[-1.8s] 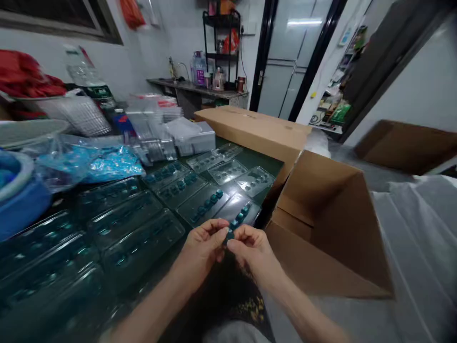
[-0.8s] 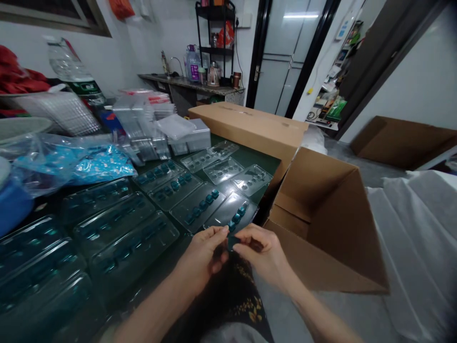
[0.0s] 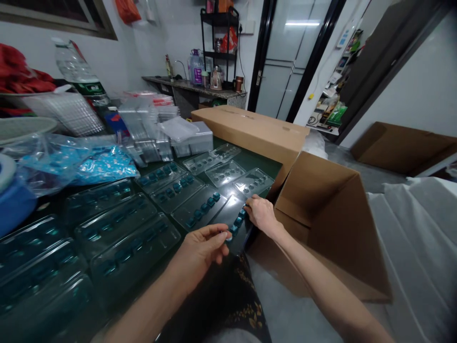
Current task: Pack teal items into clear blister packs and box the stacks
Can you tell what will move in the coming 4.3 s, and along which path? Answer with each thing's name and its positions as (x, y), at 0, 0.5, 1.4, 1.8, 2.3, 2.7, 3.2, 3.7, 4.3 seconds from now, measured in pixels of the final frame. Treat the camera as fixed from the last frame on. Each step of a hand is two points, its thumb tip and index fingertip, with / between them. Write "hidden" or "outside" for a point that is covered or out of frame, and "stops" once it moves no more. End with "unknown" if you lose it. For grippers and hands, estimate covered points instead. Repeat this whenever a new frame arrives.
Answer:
small teal item: (229, 235) (219, 229) (204, 243) (215, 236) (226, 229) (245, 206) (253, 195) (250, 184) (245, 191)
left hand: (228, 234)/(228, 229) (223, 236)/(221, 224) (207, 248)/(204, 240) (204, 255)/(197, 244) (225, 228)/(223, 225) (246, 201)/(243, 208) (250, 194)/(247, 205) (248, 184)/(246, 190) (211, 185)/(212, 191)
right hand: (248, 207)/(248, 209) (224, 240)/(220, 244) (206, 253)/(214, 246) (197, 258)/(202, 248) (231, 227)/(233, 232) (249, 206)/(251, 215) (255, 197)/(252, 197) (251, 186)/(253, 184) (245, 190)/(244, 191)

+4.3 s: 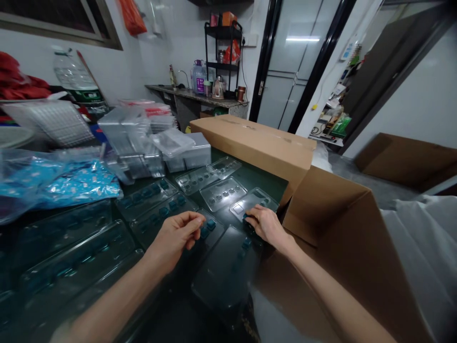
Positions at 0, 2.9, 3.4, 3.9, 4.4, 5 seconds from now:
small teal item: (247, 218) (238, 223) (238, 223) (238, 223) hidden hidden
clear blister pack of teal items: (228, 270) (228, 270) (221, 289) (222, 280) (220, 259) (200, 242)
right hand: (247, 218)/(246, 218) (272, 202)/(272, 202) (256, 263)/(260, 261) (258, 254)/(258, 258) (254, 240)/(252, 246) (225, 225)/(224, 226)

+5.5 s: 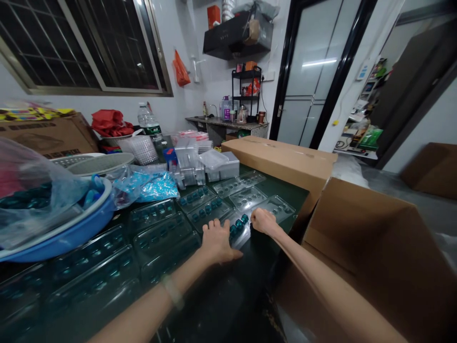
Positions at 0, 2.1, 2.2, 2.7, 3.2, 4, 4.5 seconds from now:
clear blister pack of teal items: (235, 229) (216, 211) (217, 211) (216, 219) (215, 217) (216, 203) (208, 196)
clear blister pack of teal items: (235, 231) (215, 212) (216, 212) (214, 220) (214, 218) (214, 204) (207, 197)
clear blister pack of teal items: (208, 212) (208, 212) (215, 214) (213, 220) (213, 219) (213, 204) (206, 198)
clear blister pack of teal items: (195, 198) (195, 198) (195, 198) (195, 198) (195, 198) (202, 199) (207, 199)
left hand: (244, 256)/(230, 222) (217, 230)/(212, 201) (215, 232)/(213, 203) (216, 239)/(218, 206) (208, 240)/(219, 205) (210, 225)/(218, 187) (207, 211)/(209, 186)
right hand: (256, 221)/(253, 223) (220, 201)/(221, 201) (222, 204)/(224, 205) (227, 213)/(229, 219) (227, 212)/(225, 214) (228, 201)/(227, 197) (219, 195)/(221, 196)

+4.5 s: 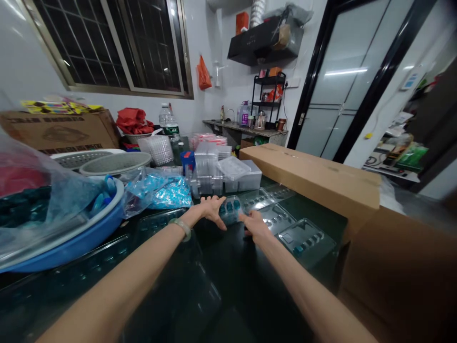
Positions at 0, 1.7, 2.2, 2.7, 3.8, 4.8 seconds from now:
clear blister pack of teal items: (226, 211) outside outside outside stops
clear blister pack of teal items: (226, 212) outside outside outside outside outside
clear blister pack of teal items: (226, 214) outside outside outside outside outside
clear blister pack of teal items: (226, 216) outside outside outside outside outside
clear blister pack of teal items: hidden hidden hidden (188, 311) (188, 311) (218, 328)
left hand: (224, 230)/(227, 198) outside unknown
right hand: (240, 212)/(242, 213) outside unknown

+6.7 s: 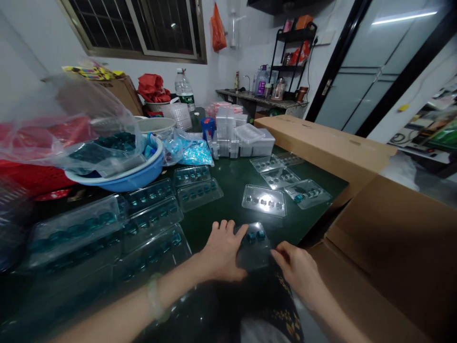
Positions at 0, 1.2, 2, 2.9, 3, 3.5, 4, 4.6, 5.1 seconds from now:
clear blister pack of teal items: (244, 245) (202, 193) (212, 203) (195, 171) (196, 173) (196, 180) (202, 185) (81, 221) (80, 228)
clear blister pack of teal items: (200, 194) (200, 194) (211, 206) (193, 172) (195, 174) (195, 180) (199, 186) (70, 227) (72, 234)
clear blister pack of teal items: (192, 176) (192, 176) (192, 176) (195, 175) (196, 177) (197, 184) (203, 189) (82, 229) (80, 236)
left hand: (247, 279)/(250, 227) (202, 209)/(200, 180) (209, 228)/(209, 190) (186, 185)/(195, 161) (187, 186)/(195, 162) (192, 192)/(192, 166) (192, 206)/(198, 172) (39, 262)/(70, 199) (53, 256)/(63, 198)
right hand: (276, 250)/(279, 257) (219, 191)/(220, 190) (222, 196)/(224, 199) (203, 168)/(204, 169) (203, 169)/(205, 171) (203, 172)/(205, 175) (205, 180)/(206, 183) (85, 210)/(92, 215) (136, 218)/(143, 210)

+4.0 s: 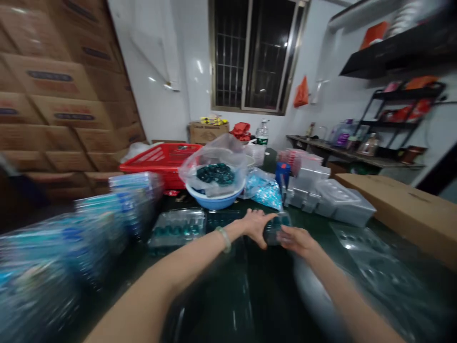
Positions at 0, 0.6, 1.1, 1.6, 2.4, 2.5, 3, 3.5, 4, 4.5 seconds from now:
clear blister pack of teal items: (271, 227) (179, 220) (176, 224) hidden hidden hidden hidden hidden hidden hidden
clear blister pack of teal items: (271, 229) (177, 225) (174, 228) hidden hidden hidden hidden hidden hidden hidden
clear blister pack of teal items: (271, 232) (183, 226) (177, 230) hidden hidden hidden hidden hidden hidden hidden
empty clear blister tray: (357, 295) (357, 295) (357, 295) (360, 293) (282, 240) (264, 225) stops
clear blister tray: outside outside outside outside outside (439, 328) outside outside outside outside
empty clear blister tray: (381, 264) (381, 264) (381, 264) (381, 264) (381, 264) (381, 264) (381, 264) (356, 280) (311, 302) (280, 291)
empty clear blister tray: (355, 232) (355, 232) (355, 232) (355, 232) (355, 232) (355, 232) (357, 229) (333, 237) (285, 246) (267, 240)
left hand: (264, 250)/(276, 214) (167, 245)/(193, 204) (169, 242)/(184, 199) (264, 232)/(263, 216) (303, 261)/(296, 259) (279, 242)/(271, 240) (360, 240)/(354, 235) (330, 251)/(325, 252) (284, 273)/(280, 279) (257, 262)/(254, 264)
right hand: (280, 225)/(280, 229) (196, 215)/(196, 220) (223, 240)/(226, 233) outside/(438, 334) outside outside unknown

